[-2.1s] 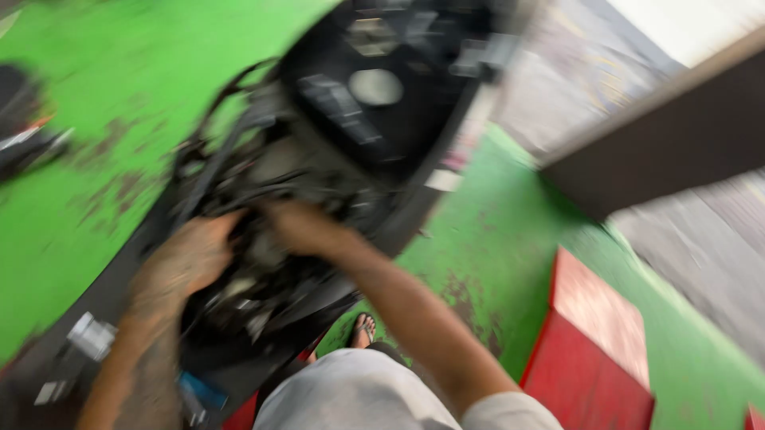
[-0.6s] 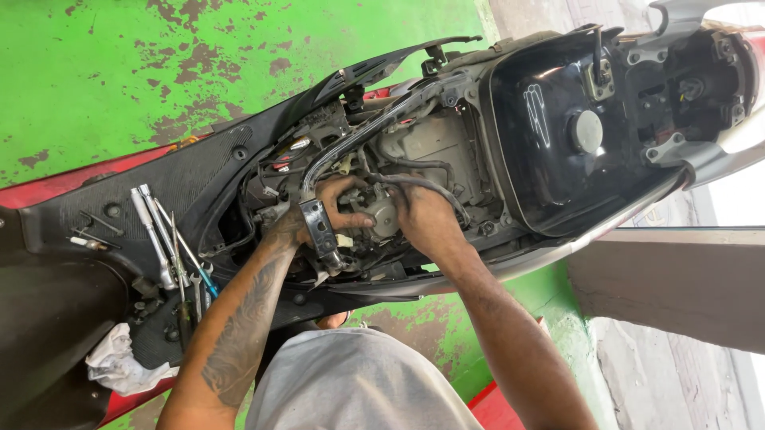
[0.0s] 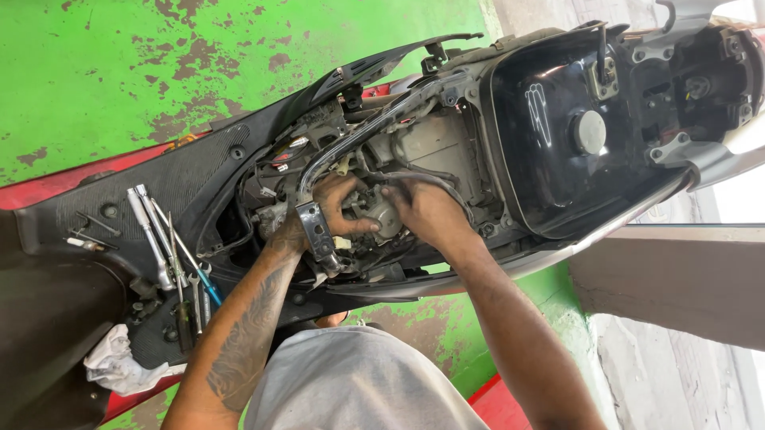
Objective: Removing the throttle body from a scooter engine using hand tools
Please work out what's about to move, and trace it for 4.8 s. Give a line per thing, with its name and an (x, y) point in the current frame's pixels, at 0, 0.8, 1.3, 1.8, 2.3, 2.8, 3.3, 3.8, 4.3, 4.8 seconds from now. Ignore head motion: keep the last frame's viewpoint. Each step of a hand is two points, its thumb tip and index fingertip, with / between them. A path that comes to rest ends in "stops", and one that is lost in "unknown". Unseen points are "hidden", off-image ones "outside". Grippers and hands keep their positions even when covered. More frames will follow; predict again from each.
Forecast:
left hand: (380, 233)/(364, 195) (368, 210)/(355, 186) (352, 210)/(359, 187) (353, 202)/(354, 179) (354, 199)/(353, 181) (357, 199)/(355, 186) (355, 205)/(355, 193) (350, 199)/(349, 192) (348, 210)/(344, 195) (363, 241)/(352, 212)
right hand: (386, 186)/(395, 188) (386, 191)/(389, 188) (388, 190)/(389, 191) (390, 188)/(390, 189) (393, 187)/(407, 187) (399, 190)/(397, 203) (376, 229)/(398, 216) (380, 222)/(393, 178) (395, 194)/(392, 183) (382, 189)/(388, 189)

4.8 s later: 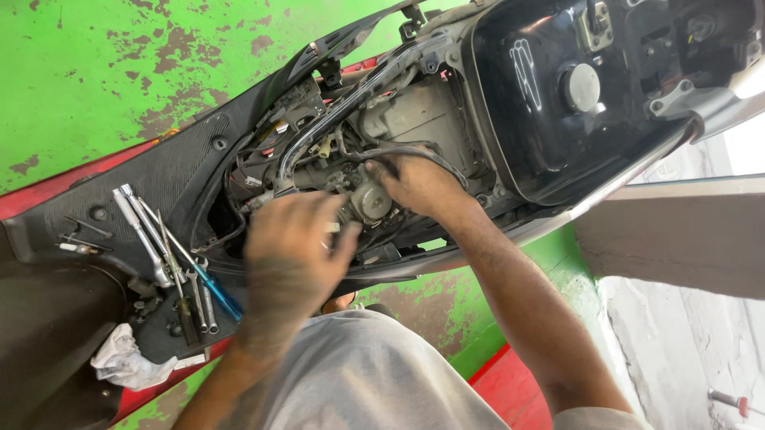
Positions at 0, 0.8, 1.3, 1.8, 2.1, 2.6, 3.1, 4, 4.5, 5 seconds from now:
grey metal throttle body with round cap: (365, 198) (373, 192) (372, 192) (376, 192) (374, 192) (375, 201) (375, 192) (374, 186) (373, 184) (358, 190)
left hand: (349, 222)/(335, 193) (387, 218)/(352, 189) (386, 218)/(352, 189) (382, 220)/(357, 186) (381, 218)/(351, 187) (383, 220)/(352, 190) (382, 217)/(352, 187) (382, 218)/(355, 187) (387, 219)/(377, 193) (296, 192)/(301, 177)
right hand: (367, 167)/(374, 167) (369, 165)/(374, 168) (372, 164)/(372, 164) (384, 176)/(371, 155) (374, 178)/(380, 166) (369, 174)/(371, 168) (371, 158)/(374, 159) (366, 164)/(369, 166) (370, 167)/(378, 168) (358, 206)/(369, 163)

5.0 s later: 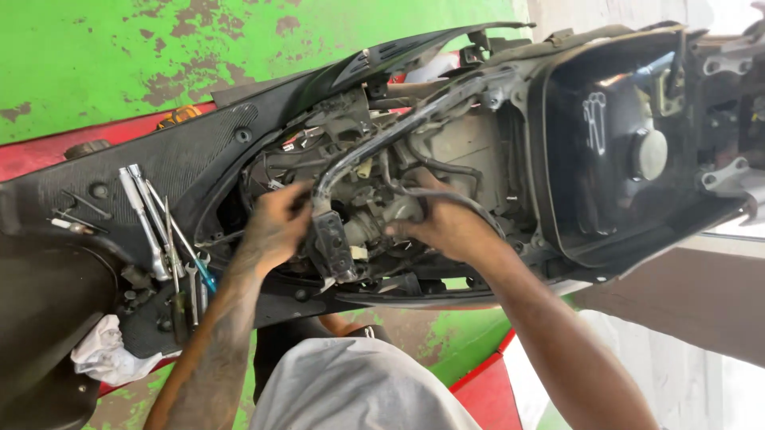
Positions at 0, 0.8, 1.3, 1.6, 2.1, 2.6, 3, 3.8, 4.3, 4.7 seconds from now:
grey metal throttle body with round cap: (387, 215) (378, 218) (381, 218) (375, 216) (377, 218) (378, 221) (379, 226) (378, 238) stops
left hand: (320, 206)/(327, 190) (360, 227)/(373, 182) (353, 219)/(366, 203) (350, 220)/(374, 190) (353, 222)/(373, 193) (352, 220)/(371, 192) (354, 225)/(372, 196) (351, 233)/(376, 208) (346, 242)/(364, 203) (350, 243)/(360, 211)
right hand: (386, 234)/(403, 188) (383, 228)/(405, 191) (410, 211)/(414, 208) (405, 212)/(405, 210) (383, 249)/(406, 212) (387, 256)/(411, 205) (380, 266)/(421, 246) (378, 284)/(422, 267) (378, 284)/(420, 257) (378, 274)/(415, 235)

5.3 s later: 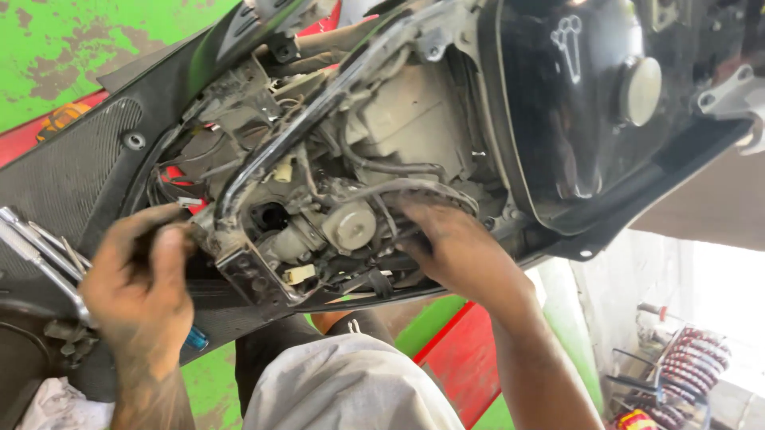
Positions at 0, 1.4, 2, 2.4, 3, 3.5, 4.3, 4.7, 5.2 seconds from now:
grey metal throttle body with round cap: (337, 225) (359, 250) (349, 255) (344, 256) (348, 250) (349, 237) (349, 225) (351, 227) (348, 237)
left hand: (178, 231)/(182, 214) (372, 286)/(325, 199) (352, 280)/(333, 201) (354, 278)/(328, 206) (358, 277)/(329, 197) (355, 259)/(319, 205) (348, 258)/(324, 198) (354, 265)/(325, 203) (356, 267)/(321, 206)
right hand: (400, 244)/(394, 202) (396, 284)/(376, 242) (361, 261)/(346, 233) (361, 251)/(347, 227) (365, 253)/(363, 233) (342, 254)/(365, 227) (339, 240)/(355, 220) (343, 243)/(363, 224) (355, 218)/(358, 207)

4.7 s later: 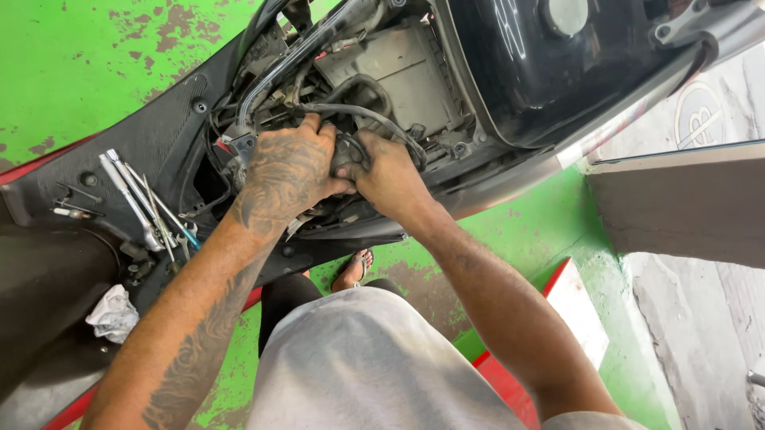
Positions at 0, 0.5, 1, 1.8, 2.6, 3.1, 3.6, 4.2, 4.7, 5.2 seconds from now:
dark-handled flat screwdriver: (165, 235) (165, 235) (165, 235) (165, 235) (165, 235) (173, 245) (140, 259) (296, 215) (309, 214) (286, 213)
left hand: (348, 190)/(326, 138) (349, 191)/(322, 137) (348, 188)/(318, 146) (343, 186)/(321, 142) (139, 248)/(131, 247) (196, 283)/(177, 286) (160, 317)/(145, 302) (280, 282)/(276, 237) (296, 293)/(289, 238) (271, 277)/(257, 229)
right hand: (338, 168)/(356, 155) (346, 143)/(351, 141) (348, 137)/(354, 140) (352, 131)/(355, 137) (337, 165)/(358, 138) (334, 161)/(355, 142) (345, 166)/(360, 137) (340, 166)/(360, 146) (337, 169)/(352, 141) (333, 173)/(349, 141)

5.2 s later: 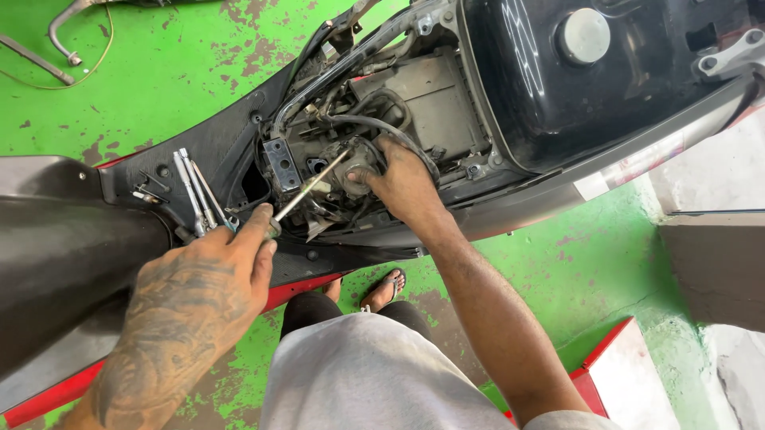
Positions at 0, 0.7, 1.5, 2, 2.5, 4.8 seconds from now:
dark-handled flat screwdriver: (293, 202) (303, 220) (321, 222) (331, 222) (319, 225) (320, 188)
left hand: (267, 255)/(264, 212) (288, 279)/(285, 239) (304, 285)/(302, 250) (325, 298)/(320, 250) (295, 283)/(291, 251) (362, 295)/(353, 295)
right hand: (347, 174)/(369, 148) (348, 174)/(367, 153) (349, 175)/(372, 148) (346, 179)/(368, 151) (352, 174)/(377, 148) (396, 154)/(403, 121)

